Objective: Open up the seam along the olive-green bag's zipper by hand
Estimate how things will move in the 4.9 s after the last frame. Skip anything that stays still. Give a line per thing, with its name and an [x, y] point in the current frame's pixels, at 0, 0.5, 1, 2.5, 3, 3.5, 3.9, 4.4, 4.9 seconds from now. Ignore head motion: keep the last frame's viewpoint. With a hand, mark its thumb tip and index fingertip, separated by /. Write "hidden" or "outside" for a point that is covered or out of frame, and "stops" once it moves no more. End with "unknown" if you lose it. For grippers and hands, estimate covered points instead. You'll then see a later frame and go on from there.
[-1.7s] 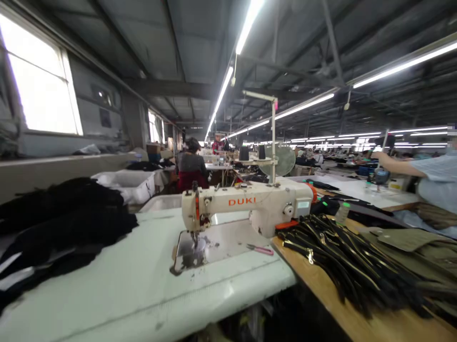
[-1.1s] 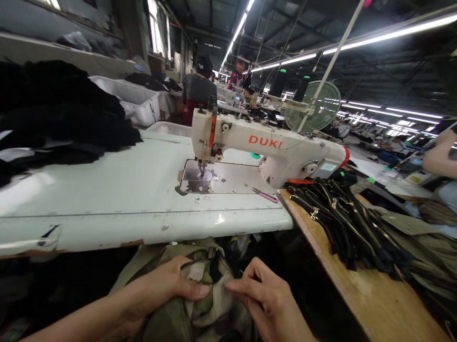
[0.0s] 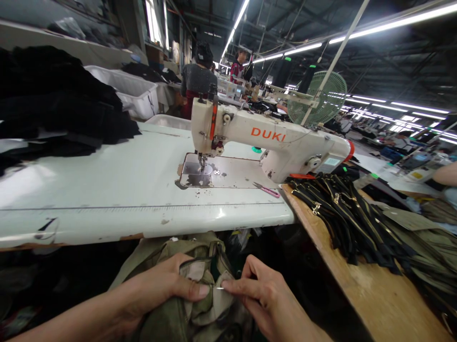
olive-green zippered bag: [193, 293] [191, 293] [190, 295] [188, 291] [186, 286] [183, 281] [185, 298] stops
left hand: [210, 296]/[218, 288] [207, 298]/[213, 291] [208, 318]/[210, 300] [205, 307]/[204, 298] [152, 209]/[190, 198] [203, 307]/[210, 292] [203, 307]/[201, 304] [202, 309]/[194, 307] [201, 311]/[208, 312]
right hand: [238, 287]/[225, 297] [238, 285]/[220, 293] [236, 296]/[223, 308] [231, 300]/[221, 310] unknown

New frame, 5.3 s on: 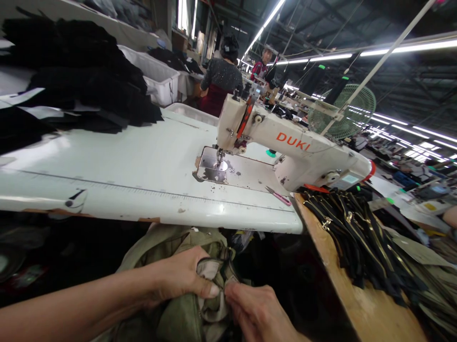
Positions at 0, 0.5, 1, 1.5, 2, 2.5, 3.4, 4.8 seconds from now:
olive-green zippered bag: [196, 288] [195, 289] [194, 290] [179, 292] [25, 328] [29, 287] [9, 283] [8, 288]
thin metal seam-picking needle: hidden [225, 297] [177, 288] [119, 276] [45, 261] [36, 235] [52, 225] [56, 225]
left hand: [216, 302]/[211, 299] [216, 302]/[205, 298] [217, 305]/[212, 304] [209, 313]/[204, 308] outside/[1, 307] [2, 258]/[28, 254] [19, 255]/[49, 252] [22, 248]/[48, 241]
right hand: [233, 306]/[240, 318] [238, 306]/[231, 315] [234, 304]/[234, 322] [220, 305]/[230, 323] [37, 273]/[51, 263] [76, 235]/[60, 238] [39, 263]/[40, 237] [60, 248]/[33, 237]

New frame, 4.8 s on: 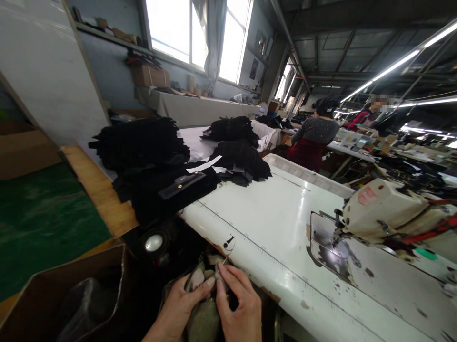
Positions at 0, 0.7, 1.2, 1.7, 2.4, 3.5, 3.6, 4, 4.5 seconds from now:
olive-green zippered bag: [204, 304] [204, 302] [205, 301] [207, 298] [206, 298] [207, 291] stops
right hand: [224, 282]/[217, 265] [224, 281]/[216, 266] [225, 281]/[219, 265] [227, 279]/[221, 264] [227, 278]/[220, 263] [225, 274]/[218, 263] stops

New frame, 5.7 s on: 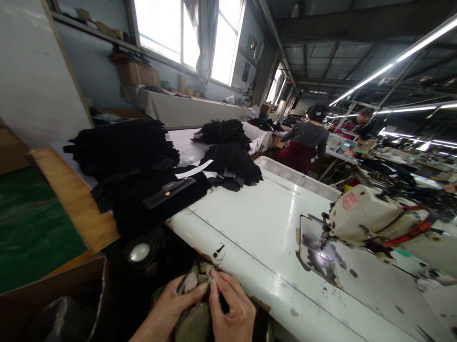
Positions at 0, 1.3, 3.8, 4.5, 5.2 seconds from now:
olive-green zippered bag: [196, 306] [201, 301] outside outside outside
left hand: [212, 281]/[213, 278] [215, 273]/[216, 275] outside outside outside
right hand: [217, 284]/[209, 274] [224, 273]/[221, 286] unknown

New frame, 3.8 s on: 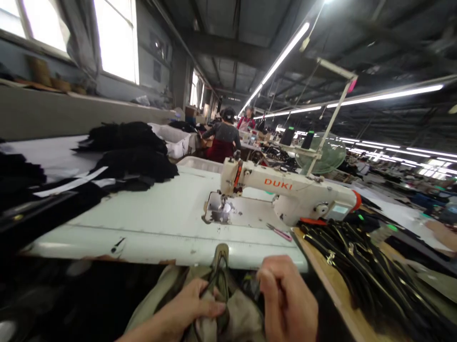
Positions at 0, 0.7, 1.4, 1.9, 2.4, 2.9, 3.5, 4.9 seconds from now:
olive-green zippered bag: [208, 306] [206, 328] [208, 326] [208, 326] [203, 324] [188, 338] outside [190, 341]
left hand: [226, 301]/[219, 303] [222, 321]/[224, 316] [228, 307]/[222, 306] [228, 305]/[225, 306] outside outside [213, 327]/[207, 329] [210, 328]/[205, 326]
right hand: [258, 281]/[248, 293] [230, 317]/[224, 325] [241, 315]/[231, 310] [238, 319]/[230, 312] [239, 329]/outside [215, 338]/[209, 341] [239, 315]/[232, 320] [222, 316]/[212, 319]

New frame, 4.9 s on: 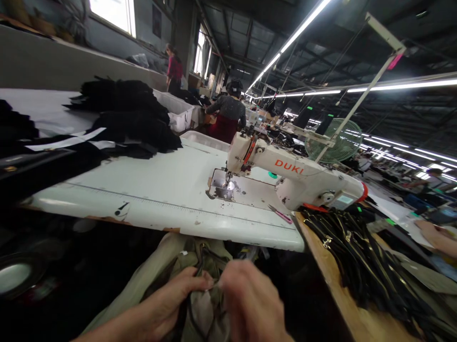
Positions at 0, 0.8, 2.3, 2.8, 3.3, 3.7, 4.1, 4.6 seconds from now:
olive-green zippered bag: [194, 296] [192, 298] [204, 302] [200, 303] [205, 299] [202, 290] stops
left hand: [213, 288]/[208, 285] [215, 294]/[213, 286] [219, 285]/[215, 285] [223, 296]/[217, 296] [220, 285]/[216, 285] [217, 280]/[217, 274] [219, 276]/[215, 280] [217, 274]/[214, 279]
right hand: [233, 284]/[221, 284] [230, 293]/[219, 291] [237, 288]/[231, 290] [229, 296]/[221, 303] [243, 282]/[239, 274] [218, 269]/[220, 279] [214, 279]/[220, 273] [225, 288]/[220, 274]

